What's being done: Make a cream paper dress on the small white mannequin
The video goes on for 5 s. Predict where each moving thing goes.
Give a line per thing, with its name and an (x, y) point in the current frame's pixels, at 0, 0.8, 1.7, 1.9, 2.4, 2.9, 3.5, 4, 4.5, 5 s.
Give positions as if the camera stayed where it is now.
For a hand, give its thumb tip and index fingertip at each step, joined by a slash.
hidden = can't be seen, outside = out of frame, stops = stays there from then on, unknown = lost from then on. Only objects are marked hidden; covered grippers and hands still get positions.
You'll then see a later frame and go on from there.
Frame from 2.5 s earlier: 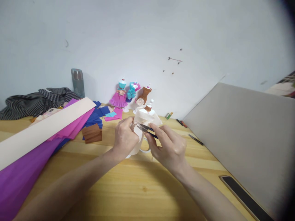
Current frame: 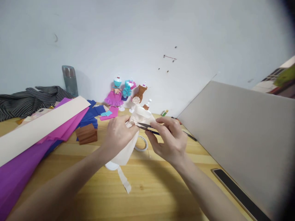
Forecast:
small white mannequin with cream paper dress: (131, 135) (131, 134) (129, 130) (127, 126) (129, 127) (124, 136) (121, 150) (119, 147) stops
blue thread snips: (150, 128) (147, 128) (149, 134) (149, 146) (150, 164) (146, 172) (150, 141) (143, 143) stops
left hand: (135, 125)/(133, 129) (135, 126)/(133, 128) (132, 122)/(129, 126) (129, 122)/(129, 126) (130, 123)/(130, 127) (134, 126)/(129, 128) (137, 147)/(128, 150) (135, 144)/(130, 148) (135, 143)/(131, 148) (133, 143)/(130, 147)
right hand: (150, 129)/(151, 126) (148, 129)/(147, 126) (148, 135)/(150, 125) (146, 138)/(145, 129) (147, 140)/(141, 140) (141, 172)/(146, 171) (150, 144)/(151, 140) (143, 145)/(145, 144) (143, 146)/(146, 144) (144, 145)/(148, 145)

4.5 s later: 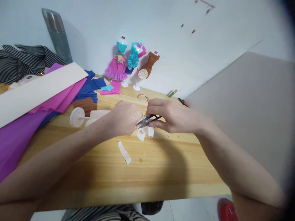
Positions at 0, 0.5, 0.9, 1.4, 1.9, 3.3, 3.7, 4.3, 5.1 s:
small white mannequin with cream paper dress: (120, 123) (122, 121) (121, 121) (125, 108) (122, 103) (110, 132) (108, 129) (108, 122) (107, 125)
blue thread snips: (148, 120) (150, 120) (151, 119) (166, 128) (150, 123) (140, 145) stops
left hand: (138, 120)/(133, 125) (136, 120)/(133, 124) (136, 118)/(132, 122) (137, 103)/(135, 106) (135, 98)/(133, 102) (121, 136)/(115, 132) (121, 132)/(116, 127) (117, 121)/(118, 125) (114, 130)/(115, 129)
right hand: (148, 123)/(151, 122) (150, 122)/(154, 123) (150, 122)/(154, 122) (149, 124)/(149, 116) (155, 118)/(144, 118) (140, 133)/(135, 125) (134, 126)/(130, 126) (136, 126)/(132, 124) (130, 129)/(131, 131)

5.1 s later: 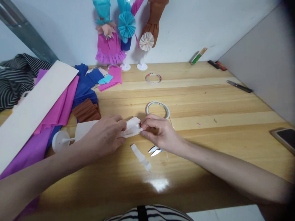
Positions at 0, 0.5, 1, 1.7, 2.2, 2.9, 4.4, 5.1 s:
small white mannequin with cream paper dress: (112, 132) (110, 134) (108, 134) (109, 134) (108, 134) (111, 134) (110, 138) (110, 138)
left hand: (121, 136)/(123, 134) (119, 139)/(124, 133) (118, 135)/(122, 132) (120, 132)/(120, 136) (117, 126)/(119, 129) (119, 125)/(122, 122) (118, 121)/(121, 119) (121, 119)/(121, 122)
right hand: (142, 131)/(143, 134) (152, 126)/(142, 125) (134, 119)/(133, 123) (129, 125)/(127, 129) (125, 121)/(126, 125) (140, 115)/(132, 106) (132, 115)/(126, 115) (128, 115)/(125, 117)

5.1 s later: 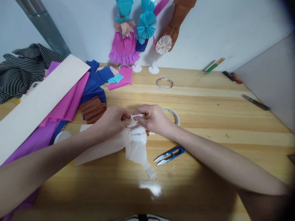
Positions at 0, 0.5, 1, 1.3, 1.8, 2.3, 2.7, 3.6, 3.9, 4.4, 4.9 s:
left hand: (128, 122)/(128, 125) (124, 118)/(132, 121) (122, 116)/(124, 122) (124, 119)/(125, 124) (124, 118)/(126, 122) (125, 116)/(125, 121) (126, 115)/(129, 115) (120, 107)/(122, 113) (125, 116)/(121, 117) (127, 117)/(126, 117) (127, 117)/(130, 113)
right hand: (137, 118)/(133, 120) (132, 118)/(132, 120) (132, 118)/(128, 119) (132, 119)/(129, 120) (134, 163)/(135, 146) (133, 157)/(136, 163) (131, 158)/(134, 163) (132, 158)/(135, 164) (129, 166)/(131, 160) (149, 125)/(141, 123) (141, 115)/(138, 103)

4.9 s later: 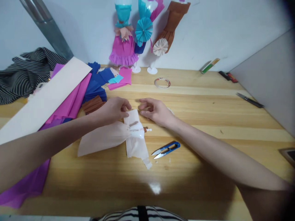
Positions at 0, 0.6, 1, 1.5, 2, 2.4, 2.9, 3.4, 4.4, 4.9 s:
left hand: (127, 114)/(130, 111) (127, 119)/(126, 119) (126, 120)/(126, 122) (128, 127)/(124, 132) (129, 129)/(126, 132) (126, 133)/(127, 135) (125, 129)/(129, 119) (125, 121)/(125, 124) (128, 138)/(126, 139) (128, 131)/(129, 130)
right hand: (140, 113)/(137, 102) (138, 117)/(135, 112) (143, 122)/(142, 124) (147, 125)/(142, 127) (142, 160)/(143, 159) (144, 146)/(144, 150) (153, 121)/(147, 118) (143, 119)/(141, 120) (151, 142)/(145, 140) (145, 157)/(146, 161)

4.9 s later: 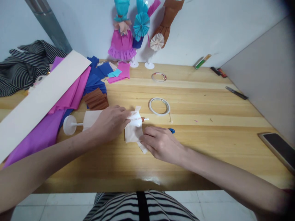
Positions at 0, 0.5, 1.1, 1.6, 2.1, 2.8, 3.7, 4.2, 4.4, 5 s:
left hand: (128, 118)/(128, 118) (125, 128)/(126, 129) (128, 134)/(130, 132) (130, 122)/(129, 127) (129, 119)/(129, 124) (128, 118)/(128, 123) (130, 120)/(127, 124) (129, 119)/(127, 124) stops
right hand: (143, 139)/(144, 144) (150, 134)/(142, 136) (145, 128)/(145, 132) (144, 122)/(146, 128) (145, 119)/(146, 123) (141, 119)/(142, 119) (140, 119)/(146, 123) (156, 127)/(150, 126) (167, 135)/(158, 132) (138, 119)/(147, 122)

